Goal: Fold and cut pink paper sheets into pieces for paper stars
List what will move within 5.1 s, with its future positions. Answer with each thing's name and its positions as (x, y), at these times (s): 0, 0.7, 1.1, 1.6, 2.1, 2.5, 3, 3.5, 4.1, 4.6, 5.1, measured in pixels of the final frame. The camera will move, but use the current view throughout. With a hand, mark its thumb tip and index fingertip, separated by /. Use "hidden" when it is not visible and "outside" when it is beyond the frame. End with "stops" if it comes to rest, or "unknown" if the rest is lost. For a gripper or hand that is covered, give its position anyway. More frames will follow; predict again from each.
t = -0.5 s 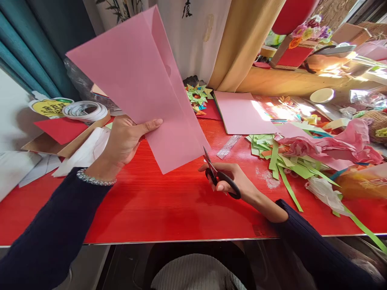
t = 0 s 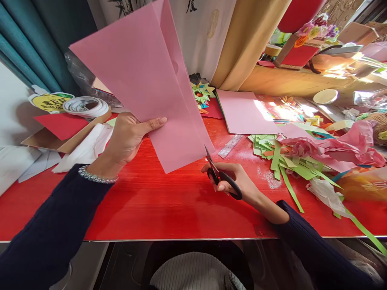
folded pink paper sheet: (151, 85) (148, 85) (150, 85) (157, 93) (164, 102) (162, 101) (172, 111) (173, 112) (177, 118) (179, 120) (181, 123)
left hand: (167, 121)/(161, 101) (167, 121)/(163, 107) (166, 120)/(161, 106) (169, 123)/(166, 111) (172, 127)/(169, 118) (172, 126)/(169, 116) (178, 134)/(176, 124) (177, 132)/(176, 126) (181, 135)/(181, 131) (183, 137)/(183, 131) (185, 140)/(185, 134)
right hand: (215, 188)/(204, 174) (212, 189)/(204, 176) (209, 184)/(207, 176) (208, 182)/(205, 177) (209, 181)/(205, 175) (207, 181)/(207, 175) (207, 177)/(214, 183) (206, 178)/(215, 183) (208, 175)/(207, 150) (207, 173)/(213, 145) (208, 171)/(213, 145)

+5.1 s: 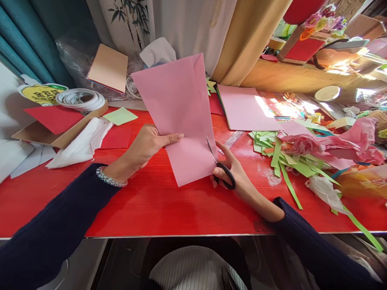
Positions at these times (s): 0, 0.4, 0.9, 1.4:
folded pink paper sheet: (181, 118) (181, 119) (187, 125) (186, 126)

